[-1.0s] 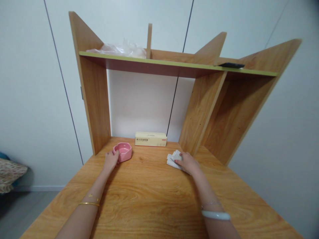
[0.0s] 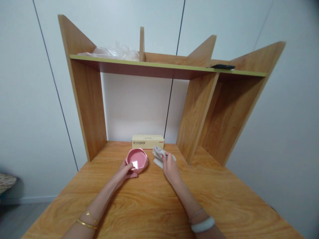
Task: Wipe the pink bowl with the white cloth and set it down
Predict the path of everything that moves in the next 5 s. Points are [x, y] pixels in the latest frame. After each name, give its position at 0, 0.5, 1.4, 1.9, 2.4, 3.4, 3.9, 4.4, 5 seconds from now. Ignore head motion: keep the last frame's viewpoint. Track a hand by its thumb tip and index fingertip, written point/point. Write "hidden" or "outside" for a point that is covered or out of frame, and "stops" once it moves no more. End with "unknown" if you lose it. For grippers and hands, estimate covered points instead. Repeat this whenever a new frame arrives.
pink bowl: [137, 161] [137, 162] [149, 165] [148, 166] [147, 161] [149, 164] [147, 161] [146, 165] [148, 161]
white cloth: [160, 156] [153, 158] [160, 162] [160, 165] [159, 166] [158, 170] [156, 171] [156, 168] [156, 174]
left hand: [135, 165]/[133, 161] [142, 166]/[133, 160] [150, 178]/[146, 162] [150, 175]/[144, 157] [150, 174]/[143, 163] [150, 174]/[142, 156] [148, 172]/[141, 159] [147, 174]/[142, 160] [151, 175]/[139, 155]
right hand: [164, 158]/[162, 156] [148, 168]/[146, 166] [158, 163]/[161, 149] [157, 164]/[161, 151] unknown

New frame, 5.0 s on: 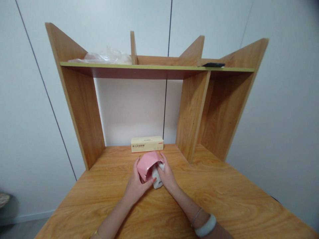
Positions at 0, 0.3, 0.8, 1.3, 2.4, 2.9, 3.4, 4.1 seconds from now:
pink bowl: [149, 164] [146, 165] [149, 171] [149, 163] [150, 164] [147, 167] stops
left hand: [152, 178]/[139, 158] [150, 177]/[141, 161] [150, 180]/[144, 162] [151, 177]/[144, 162] stops

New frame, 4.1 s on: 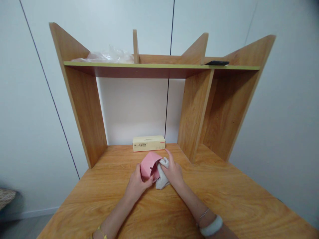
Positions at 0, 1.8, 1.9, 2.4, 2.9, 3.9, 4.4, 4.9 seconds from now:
white cloth: [162, 175] [163, 178] [161, 179] [162, 180] [162, 178] [163, 179] stops

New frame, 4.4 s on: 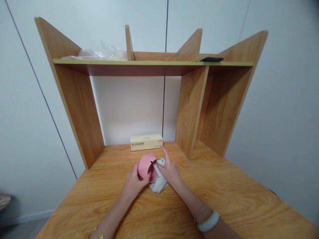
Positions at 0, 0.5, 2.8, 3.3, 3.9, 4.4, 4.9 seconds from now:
pink bowl: [147, 167] [149, 167] [151, 162] [149, 169] [143, 167] [134, 161] [151, 149]
white cloth: [159, 178] [160, 179] [159, 179] [158, 181] [157, 180] [153, 181] [153, 181]
left hand: [149, 174]/[142, 161] [151, 176]/[144, 160] [154, 176]/[143, 159] [150, 176]/[143, 162] [138, 164]/[138, 167] [128, 159]/[131, 168] [140, 165]/[139, 158]
right hand: [158, 162]/[162, 148] [160, 163]/[162, 151] [161, 161]/[162, 149] [159, 166]/[159, 152] [156, 163]/[160, 150] [150, 156]/[153, 151] [161, 146]/[157, 143]

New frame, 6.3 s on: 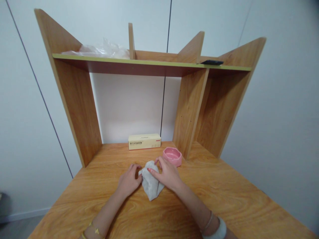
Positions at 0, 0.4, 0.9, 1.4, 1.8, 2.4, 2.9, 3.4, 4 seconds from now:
white cloth: [151, 181] [149, 181] [164, 192] [181, 197] [181, 198] [182, 199] [183, 200] [182, 198] [166, 191]
left hand: [141, 175]/[141, 170] [141, 177]/[142, 172] [142, 177]/[143, 172] [150, 187]/[156, 184] [151, 186]/[156, 184] [151, 189]/[155, 187] [146, 191]/[153, 193] [174, 220]/[187, 212] [139, 173]/[142, 176]
right hand: [149, 169]/[154, 165] [157, 175]/[151, 165] [185, 207]/[184, 188] [212, 206]/[211, 199] [218, 197]/[218, 193] [219, 199]/[214, 196] [224, 202]/[223, 200] [215, 199]/[218, 202] [148, 180]/[149, 172]

